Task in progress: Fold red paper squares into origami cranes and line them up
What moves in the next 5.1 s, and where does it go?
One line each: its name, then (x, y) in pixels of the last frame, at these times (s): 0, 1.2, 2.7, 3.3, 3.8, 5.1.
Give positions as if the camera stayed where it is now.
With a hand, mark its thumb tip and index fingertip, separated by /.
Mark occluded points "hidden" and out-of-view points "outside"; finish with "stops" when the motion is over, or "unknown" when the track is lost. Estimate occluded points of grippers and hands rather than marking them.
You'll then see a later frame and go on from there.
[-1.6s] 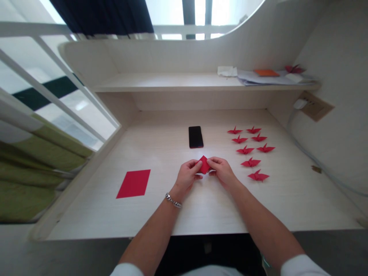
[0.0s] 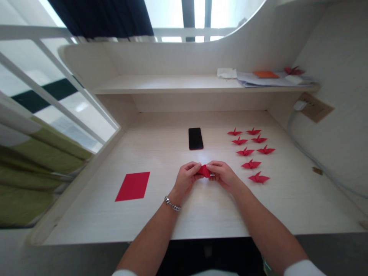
left hand: (201, 165)/(201, 168) (203, 166)/(202, 165) (200, 174)/(204, 156) (200, 169)/(201, 159) (201, 169)/(201, 160) (203, 167)/(202, 163)

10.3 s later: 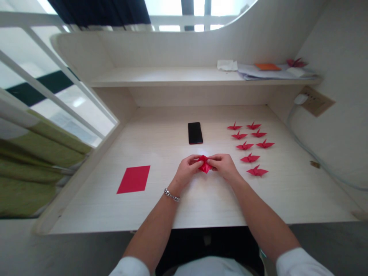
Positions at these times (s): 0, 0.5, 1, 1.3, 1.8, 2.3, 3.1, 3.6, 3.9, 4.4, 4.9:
partly folded red origami paper: (204, 164) (205, 166) (206, 165) (205, 166) (206, 167) (206, 166) (205, 163) (205, 167) (206, 166) (204, 168) (206, 172)
left hand: (204, 162)/(204, 158) (205, 165)/(204, 160) (202, 160)/(202, 158) (203, 162)/(204, 159) (204, 163)/(205, 160) (206, 165)/(207, 160) (205, 163)/(206, 159) (205, 164)/(205, 160) (205, 163)/(206, 160) (205, 163)/(204, 162) (208, 166)/(207, 165)

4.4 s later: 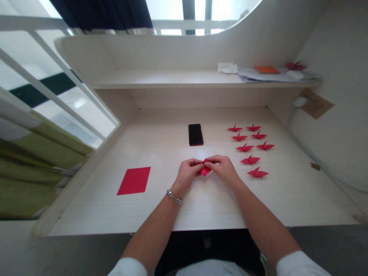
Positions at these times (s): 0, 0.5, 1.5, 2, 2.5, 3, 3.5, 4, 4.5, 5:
right hand: (206, 163)/(205, 160) (206, 164)/(205, 162) (207, 161)/(206, 161) (207, 163)/(206, 161) (206, 163)/(206, 163) (208, 162)/(206, 162) (211, 157)/(208, 160) (208, 160)/(207, 162) (207, 162)/(206, 162) (204, 163)/(203, 159)

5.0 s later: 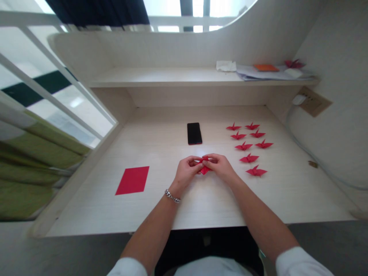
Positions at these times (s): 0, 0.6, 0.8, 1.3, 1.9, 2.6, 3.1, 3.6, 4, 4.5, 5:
partly folded red origami paper: (204, 166) (204, 163) (204, 162) (205, 162) (204, 164) (202, 164) (206, 164) (206, 164) (203, 160) (201, 158) (203, 163)

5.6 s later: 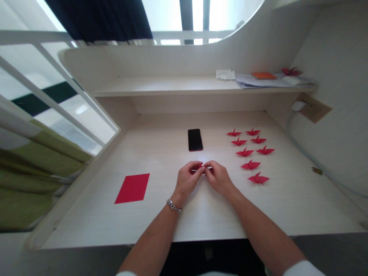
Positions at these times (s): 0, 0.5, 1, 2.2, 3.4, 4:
left hand: (204, 169)/(203, 164) (203, 167)/(200, 160) (202, 166)/(202, 159) (201, 168)/(197, 157) (203, 173)/(204, 169) (202, 168)/(205, 168)
right hand: (206, 169)/(203, 168) (206, 167)/(204, 166) (206, 167)/(204, 166) (206, 165)/(204, 160) (205, 171)/(204, 170) (206, 169)/(205, 167)

